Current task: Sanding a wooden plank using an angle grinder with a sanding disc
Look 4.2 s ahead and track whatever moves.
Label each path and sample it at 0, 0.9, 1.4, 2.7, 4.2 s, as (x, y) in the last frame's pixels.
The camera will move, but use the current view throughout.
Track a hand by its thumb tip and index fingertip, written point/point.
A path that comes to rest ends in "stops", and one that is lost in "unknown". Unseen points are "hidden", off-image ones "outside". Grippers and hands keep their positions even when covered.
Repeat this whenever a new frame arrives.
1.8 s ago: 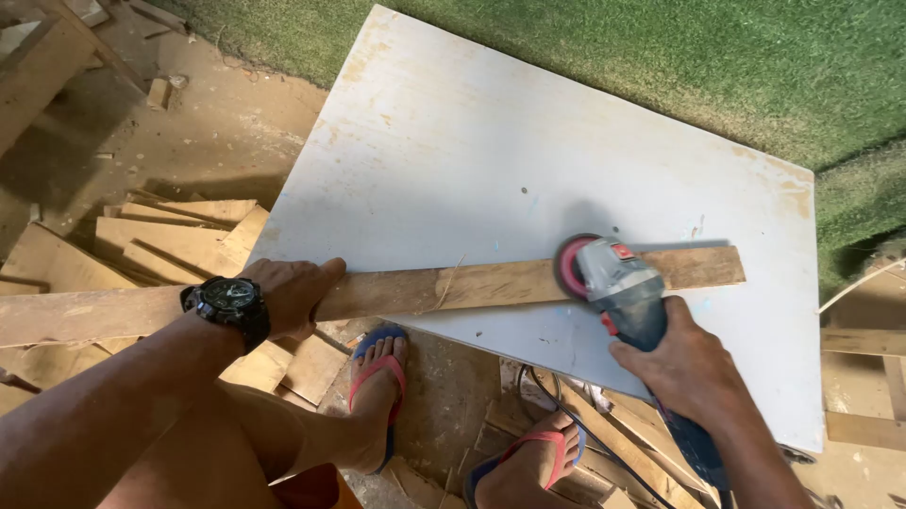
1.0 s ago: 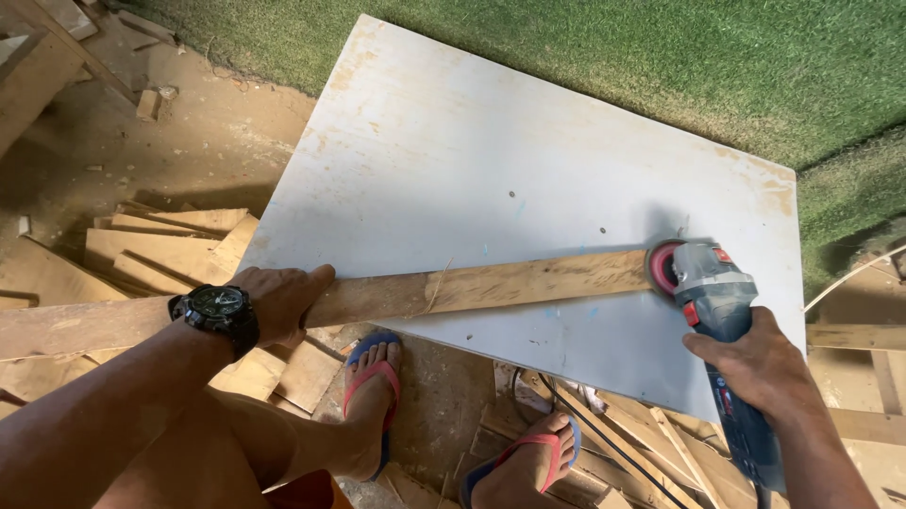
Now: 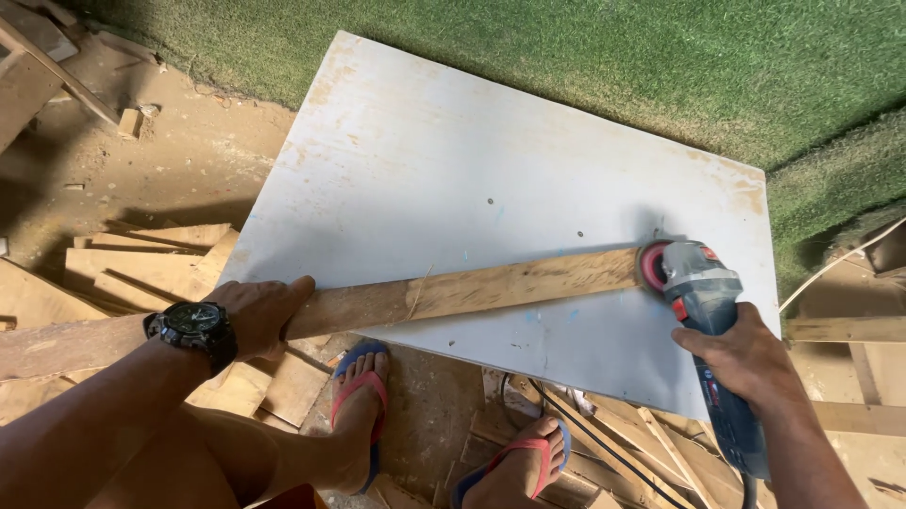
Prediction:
blue angle grinder with sanding disc: (712, 329) (720, 340) (706, 339) (698, 330) (746, 346)
long wooden plank: (334, 310) (334, 309) (333, 307) (332, 306) (306, 309)
left hand: (272, 349)/(289, 306) (273, 347)/(290, 308) (271, 348)/(290, 306) (273, 348)/(291, 306) (473, 340)/(500, 274)
right hand: (675, 332)/(727, 319) (685, 344)/(736, 327) (671, 351)/(715, 334) (663, 342)/(712, 323) (706, 349)/(749, 342)

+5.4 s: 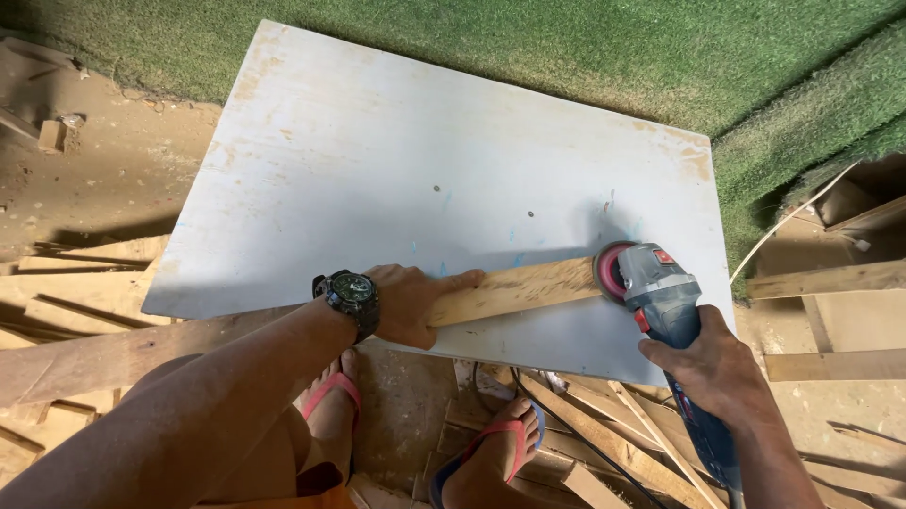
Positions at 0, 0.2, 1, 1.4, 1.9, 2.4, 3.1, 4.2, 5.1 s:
blue angle grinder with sanding disc: (677, 329) (687, 326) (705, 333) (716, 347) (715, 352) (704, 337) (683, 335) (666, 332) (669, 317)
long wooden plank: (219, 332) (221, 332) (227, 331) (232, 330) (231, 326) (230, 328) (232, 326) (237, 328) (239, 326)
right hand: (644, 346)/(686, 333) (652, 338)/(698, 319) (667, 341)/(717, 327) (680, 357)/(725, 345) (680, 362)/(721, 349) (667, 349)/(709, 336) (650, 352)/(691, 344) (631, 353)/(679, 341) (635, 334)/(674, 315)

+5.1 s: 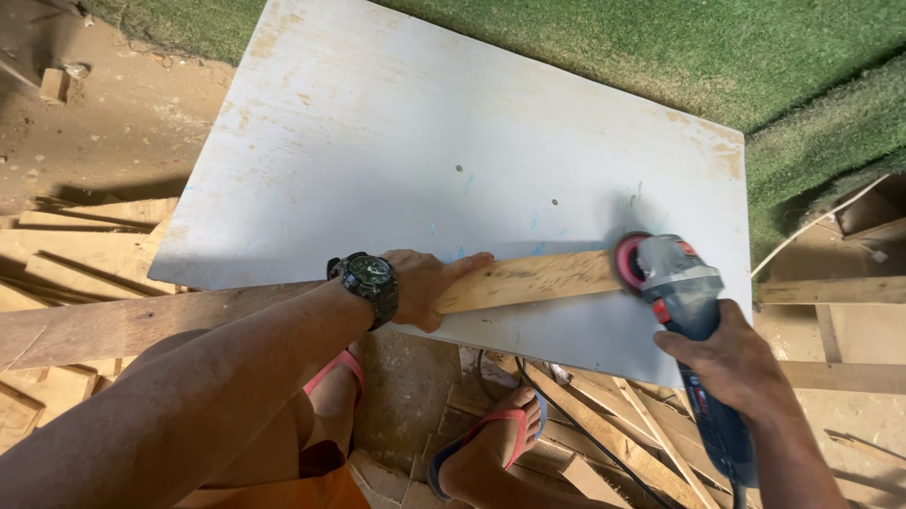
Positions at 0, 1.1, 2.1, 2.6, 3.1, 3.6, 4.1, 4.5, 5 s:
blue angle grinder with sanding disc: (695, 322) (689, 316) (732, 327) (739, 327) (756, 342) (740, 331) (743, 331) (733, 328) (731, 325)
right hand: (659, 337)/(699, 320) (653, 329)/(692, 312) (693, 329)/(722, 319) (701, 328)/(724, 319) (716, 343)/(733, 341) (703, 333)/(736, 324) (705, 328)/(744, 323) (693, 332)/(726, 315) (689, 328)/(730, 314)

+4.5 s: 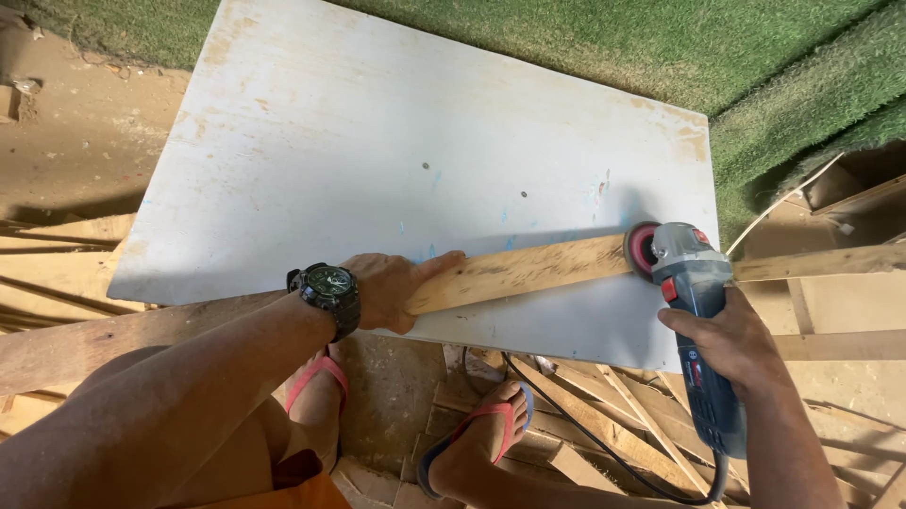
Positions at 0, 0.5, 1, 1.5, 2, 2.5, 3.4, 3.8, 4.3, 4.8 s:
blue angle grinder with sanding disc: (701, 307) (698, 304) (690, 314) (688, 314) (702, 322) (697, 316) (706, 316) (680, 300) (684, 297) (708, 320)
right hand: (663, 313)/(694, 295) (658, 310)/(698, 293) (652, 327)/(695, 304) (652, 325)/(696, 306) (665, 331)/(709, 323) (661, 327)/(707, 308) (666, 323)/(712, 311) (643, 312)/(687, 290) (646, 308)/(687, 290) (670, 326)/(704, 319)

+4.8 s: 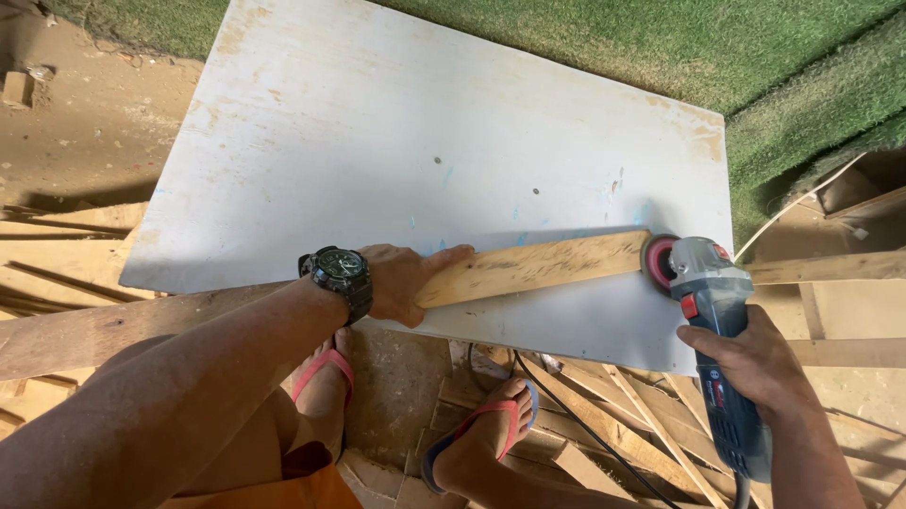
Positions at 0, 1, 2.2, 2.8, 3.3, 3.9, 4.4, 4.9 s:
blue angle grinder with sanding disc: (721, 324) (665, 298) (744, 299) (757, 306) (767, 311) (776, 299) (655, 286) (593, 293)
long wooden plank: (224, 301) (227, 308) (242, 299) (244, 326) (303, 335) (200, 286) (340, 255) (390, 256)
left hand: (417, 318)/(471, 249) (419, 321)/(449, 248) (446, 288)/(457, 197) (258, 267)/(213, 180) (108, 415)/(104, 378) (162, 342)/(130, 291) (308, 286)/(308, 247) (350, 276)/(351, 248)
right hand: (682, 328)/(716, 322) (629, 317)/(670, 297) (696, 301)/(717, 302) unknown

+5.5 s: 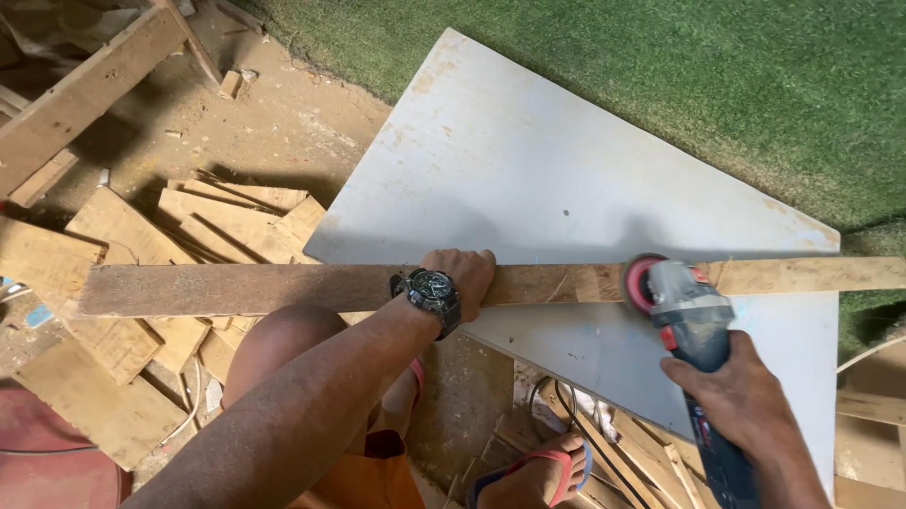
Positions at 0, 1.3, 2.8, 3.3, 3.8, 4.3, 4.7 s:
blue angle grinder with sanding disc: (702, 348) (647, 338) (702, 354) (671, 355) (682, 355) (728, 343) (687, 333)
right hand: (666, 360)/(708, 348) (614, 355)/(657, 341) (662, 365)/(711, 353) (636, 372)/(680, 362) (644, 367)/(690, 355) (688, 344)/(739, 335) (651, 342)/(688, 328)

